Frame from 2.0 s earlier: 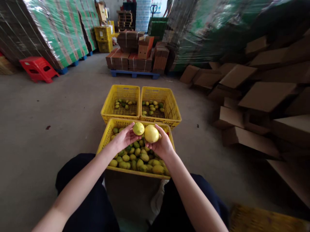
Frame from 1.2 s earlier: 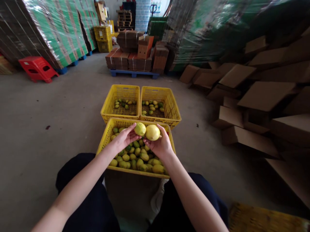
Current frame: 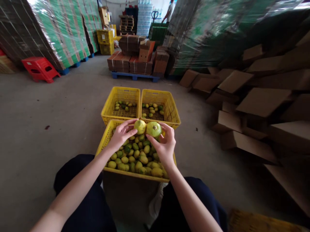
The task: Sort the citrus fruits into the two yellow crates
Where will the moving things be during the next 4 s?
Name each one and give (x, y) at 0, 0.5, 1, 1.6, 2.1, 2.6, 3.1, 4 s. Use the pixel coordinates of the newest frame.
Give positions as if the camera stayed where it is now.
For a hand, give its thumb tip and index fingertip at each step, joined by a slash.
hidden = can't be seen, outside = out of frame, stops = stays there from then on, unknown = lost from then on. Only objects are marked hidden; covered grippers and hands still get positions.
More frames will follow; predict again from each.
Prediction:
small yellow lemon: (140, 127) (135, 133) (127, 132) (124, 132) (120, 136) (124, 134) (128, 137) (130, 141)
large yellow-green lemon: (154, 130) (147, 135) (146, 136) (150, 139) (143, 141) (143, 139) (147, 137) (149, 138)
left hand: (137, 130)/(138, 120) (139, 128)/(139, 128) (127, 124)/(131, 126) (123, 122)/(127, 125) (118, 126)/(123, 129) (122, 126)/(130, 124) (125, 126)/(129, 124) (129, 135)/(131, 136)
right hand: (149, 135)/(158, 125) (144, 133)/(144, 131) (150, 129)/(147, 129) (153, 127)/(147, 131) (143, 129)/(139, 133) (143, 129)/(138, 132) (152, 127)/(146, 125) (154, 134)/(152, 132)

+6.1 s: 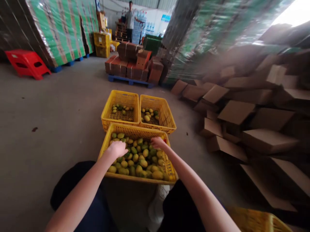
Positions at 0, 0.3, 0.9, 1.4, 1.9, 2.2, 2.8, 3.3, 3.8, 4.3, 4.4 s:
yellow lemon with a green end: hidden hidden (134, 137) (126, 134) (127, 132) (130, 131) (140, 133) (143, 133) (141, 135) stops
greenish-yellow lemon: hidden hidden hidden (142, 157) (145, 150) (151, 131) (158, 132) (157, 133) (154, 134) stops
left hand: (127, 149)/(124, 148) (129, 149)/(131, 149) (131, 130)/(140, 131) (124, 126)/(129, 126) (123, 126)/(127, 125) (126, 126)/(131, 126) (146, 139)/(140, 126) (148, 140)/(142, 125) (142, 141)/(142, 128) stops
right hand: (150, 137)/(150, 137) (139, 159)/(140, 157) (132, 139)/(139, 141) (139, 151)/(142, 155) (140, 147)/(142, 155) (151, 130)/(151, 135) (158, 133)/(155, 130) (155, 139)/(159, 128) (154, 139)/(156, 129) stops

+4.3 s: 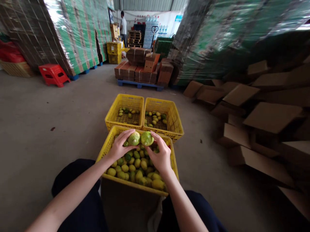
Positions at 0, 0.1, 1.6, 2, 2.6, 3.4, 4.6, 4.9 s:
yellow lemon with a green end: (134, 139) (134, 139) (131, 145) (133, 144) (130, 137) (131, 140) stops
greenish-yellow lemon: (147, 139) (147, 139) (142, 147) (144, 145) (146, 141) (148, 144) (148, 147) (149, 149)
left hand: (137, 147)/(135, 131) (137, 147)/(136, 131) (131, 135)/(132, 146) (131, 136)/(135, 138) (127, 129)/(133, 131) (128, 131)/(136, 131) (128, 132)/(134, 134) (129, 132)/(134, 135)
right hand: (148, 144)/(149, 133) (148, 144)/(149, 133) (142, 139)/(144, 155) (143, 140)/(142, 146) (151, 135)/(147, 137) (151, 134)/(146, 139) (150, 137)/(147, 139) (149, 138)/(148, 140)

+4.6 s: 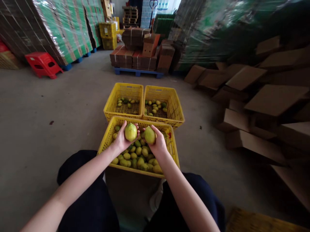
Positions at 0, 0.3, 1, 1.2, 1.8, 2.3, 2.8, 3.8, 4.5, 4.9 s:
yellow lemon with a green end: (131, 132) (130, 131) (129, 133) (131, 135) (131, 140) (150, 136) (147, 140) (147, 138) (146, 133) (145, 133)
greenish-yellow lemon: (150, 135) (151, 137) (149, 136) (147, 135) (136, 134) (128, 133) (126, 131) (127, 131) (129, 129) (131, 127)
left hand: (128, 122)/(135, 124) (129, 122)/(134, 124) (129, 124)/(134, 124) (131, 126)/(135, 124) (130, 127)/(139, 125) (125, 124)/(130, 124) (125, 122)/(128, 124) (127, 124)/(130, 124) (126, 123)/(130, 123) (128, 122)/(134, 121)
right hand: (150, 126)/(148, 127) (150, 126)/(149, 129) (150, 126)/(147, 127) (151, 126)/(146, 127) (123, 145)/(128, 131) (150, 126)/(148, 126) (147, 128)/(145, 131) (149, 131)/(143, 130) (150, 129)/(147, 127) (148, 128)/(140, 131)

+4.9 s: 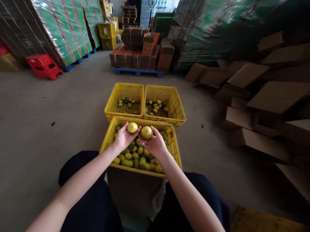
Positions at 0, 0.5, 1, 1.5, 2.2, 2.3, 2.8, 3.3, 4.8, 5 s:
yellow lemon with a green end: (147, 133) (148, 132) (151, 127) (149, 129) (149, 129) (149, 129) (149, 129) (147, 133) (152, 126) (152, 126)
greenish-yellow lemon: (132, 128) (133, 127) (135, 126) (137, 128) (137, 128) (137, 128) (137, 128) (133, 130) (139, 129) (139, 129)
left hand: (129, 122)/(135, 121) (131, 121)/(135, 121) (139, 132)/(134, 118) (142, 137)/(140, 121) (141, 134)/(141, 120) (141, 134)/(141, 120) (141, 135)/(139, 121) (132, 126)/(134, 126) (144, 138)/(141, 123) (144, 137)/(141, 122)
right hand: (150, 128)/(142, 131) (150, 127)/(145, 130) (147, 132)/(153, 121) (150, 133)/(150, 122) (149, 133)/(151, 122) (149, 133)/(151, 122) (148, 133)/(152, 122) (147, 127)/(146, 127) (149, 132)/(153, 120) (149, 131)/(153, 120)

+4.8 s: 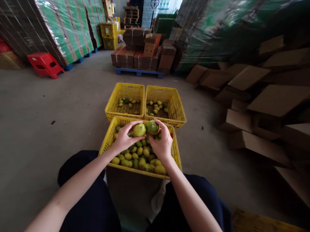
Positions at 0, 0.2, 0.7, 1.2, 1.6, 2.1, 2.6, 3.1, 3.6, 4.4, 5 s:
yellow lemon with a green end: (153, 127) (153, 127) (150, 132) (150, 135) (151, 136) (150, 137) (149, 134) (149, 134) (150, 134) (153, 128) (153, 128)
greenish-yellow lemon: (139, 130) (140, 129) (133, 128) (133, 131) (133, 130) (133, 133) (135, 131) (136, 131) (136, 130) (140, 128) (140, 129)
left hand: (145, 139)/(142, 123) (145, 137)/(142, 123) (133, 121)/(138, 123) (133, 122)/(137, 124) (131, 119)/(139, 124) (133, 125)/(142, 125) (132, 126)/(138, 128) (134, 125)/(139, 128) (133, 123)/(140, 128) (145, 136)/(142, 124) (143, 136)/(143, 125)
right hand: (150, 132)/(154, 120) (149, 132)/(154, 120) (150, 128)/(148, 123) (147, 129)/(148, 129) (152, 126)/(149, 129) (151, 129)/(146, 128) (151, 128)/(147, 129) (150, 128)/(146, 130) (151, 126)/(143, 131) (149, 132)/(153, 121) (152, 133)/(154, 120)

